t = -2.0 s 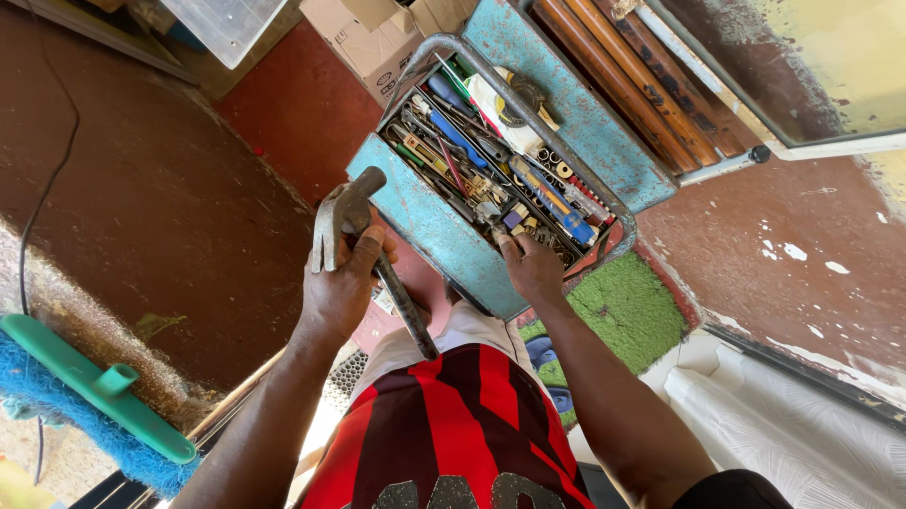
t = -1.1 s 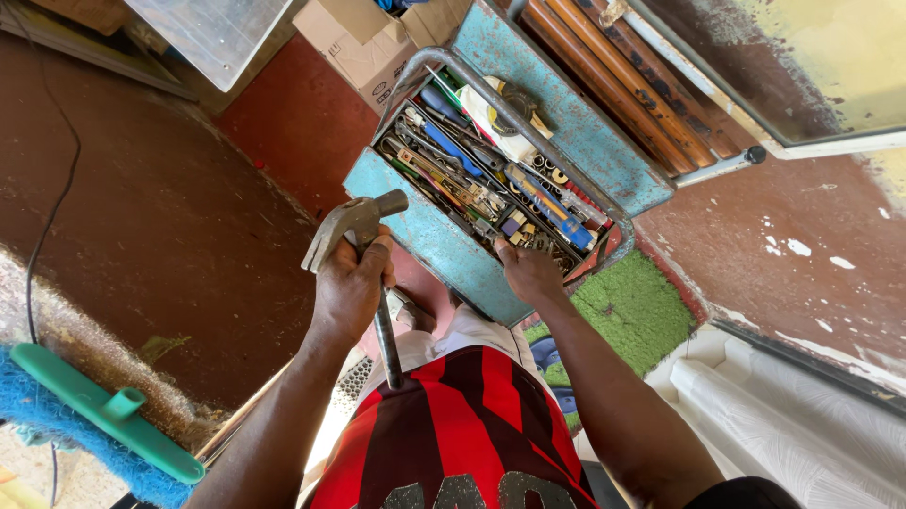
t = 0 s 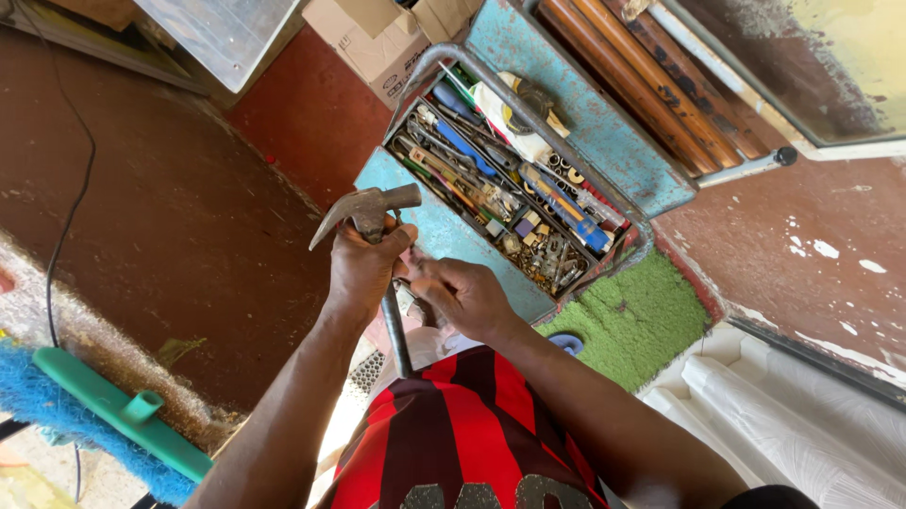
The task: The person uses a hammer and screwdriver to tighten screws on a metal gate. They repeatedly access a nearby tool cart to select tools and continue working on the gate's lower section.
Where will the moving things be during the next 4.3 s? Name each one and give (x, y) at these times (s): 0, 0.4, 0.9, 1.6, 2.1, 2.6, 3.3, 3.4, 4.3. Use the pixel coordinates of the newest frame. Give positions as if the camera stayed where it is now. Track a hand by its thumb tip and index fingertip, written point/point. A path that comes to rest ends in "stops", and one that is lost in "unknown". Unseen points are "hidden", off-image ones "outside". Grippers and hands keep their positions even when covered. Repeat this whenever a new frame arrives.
left hand: (411, 230)/(393, 227) (402, 230)/(388, 230) (402, 222)/(389, 224) (409, 220)/(397, 227) (411, 215)/(397, 219) (401, 215)/(389, 218) (404, 211)/(393, 217) (401, 210)/(389, 212) (395, 216)/(386, 224)
right hand: (421, 285)/(419, 274) (474, 247)/(482, 220) (451, 251)/(474, 213) (482, 190)/(487, 182) (450, 172)/(460, 153) (475, 163)/(485, 155) (457, 151)/(452, 127) (450, 142)/(439, 127) (449, 125)/(460, 138)

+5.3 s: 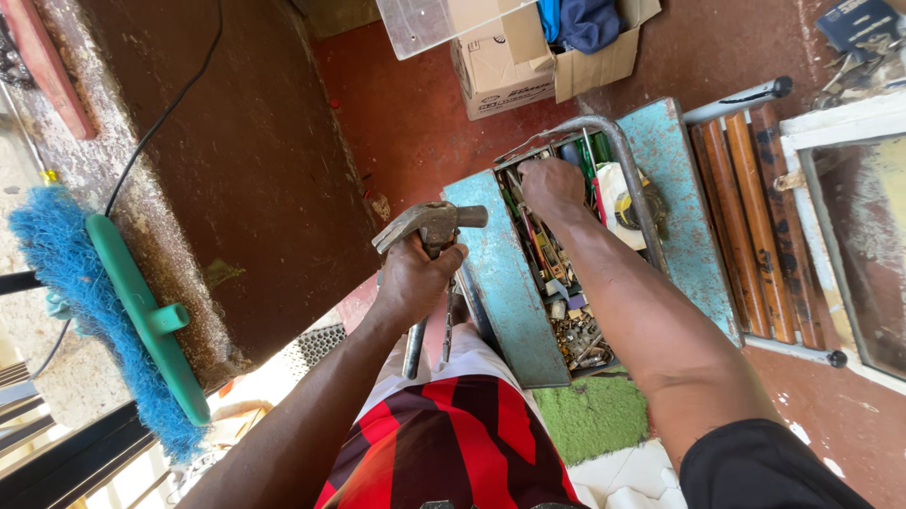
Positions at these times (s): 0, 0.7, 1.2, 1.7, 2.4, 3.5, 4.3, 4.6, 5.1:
claw hammer: (428, 277) (427, 276) (447, 284) (455, 294) (475, 303) (474, 311) stops
long metal drill bit: (450, 311) (451, 310) (482, 308) hidden hidden hidden hidden hidden hidden
short thin metal tool: hidden hidden hidden (580, 344) (563, 331) (549, 333) (558, 326) (576, 313) (571, 310)
left hand: (460, 251)/(448, 251) (463, 246)/(447, 238) (472, 242)/(473, 250) (474, 258)/(471, 261) (495, 270)/(486, 276) (498, 280)/(489, 285) (500, 280)/(492, 288) stops
right hand: (534, 173)/(519, 169) (530, 191)/(531, 183) (484, 289)/(467, 284) (561, 370)/(570, 365) (541, 347)/(566, 330) (537, 351)/(542, 326) (546, 342)/(539, 327) (562, 340)/(554, 323) (562, 337)/(556, 319)

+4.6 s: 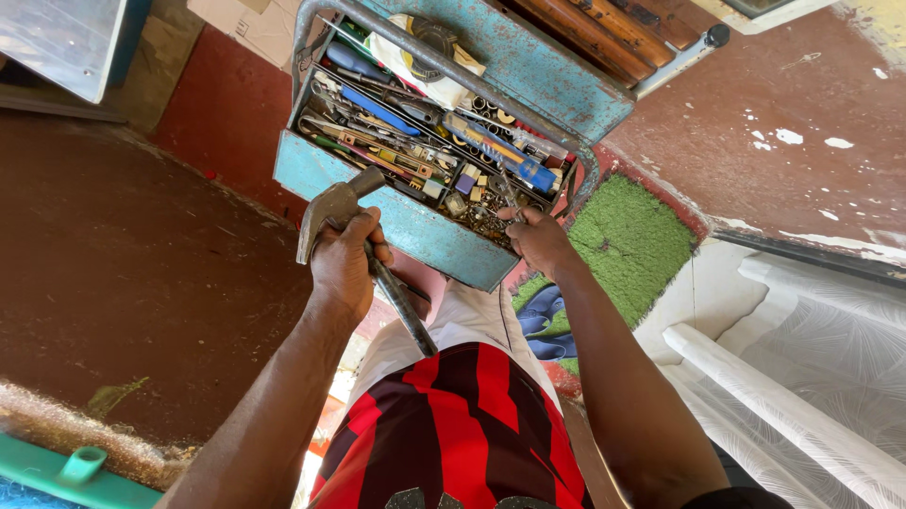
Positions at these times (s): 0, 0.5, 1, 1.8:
right hand: (509, 229)/(498, 216) (505, 226)/(495, 212) (483, 213)/(480, 183) (468, 220)/(464, 182)

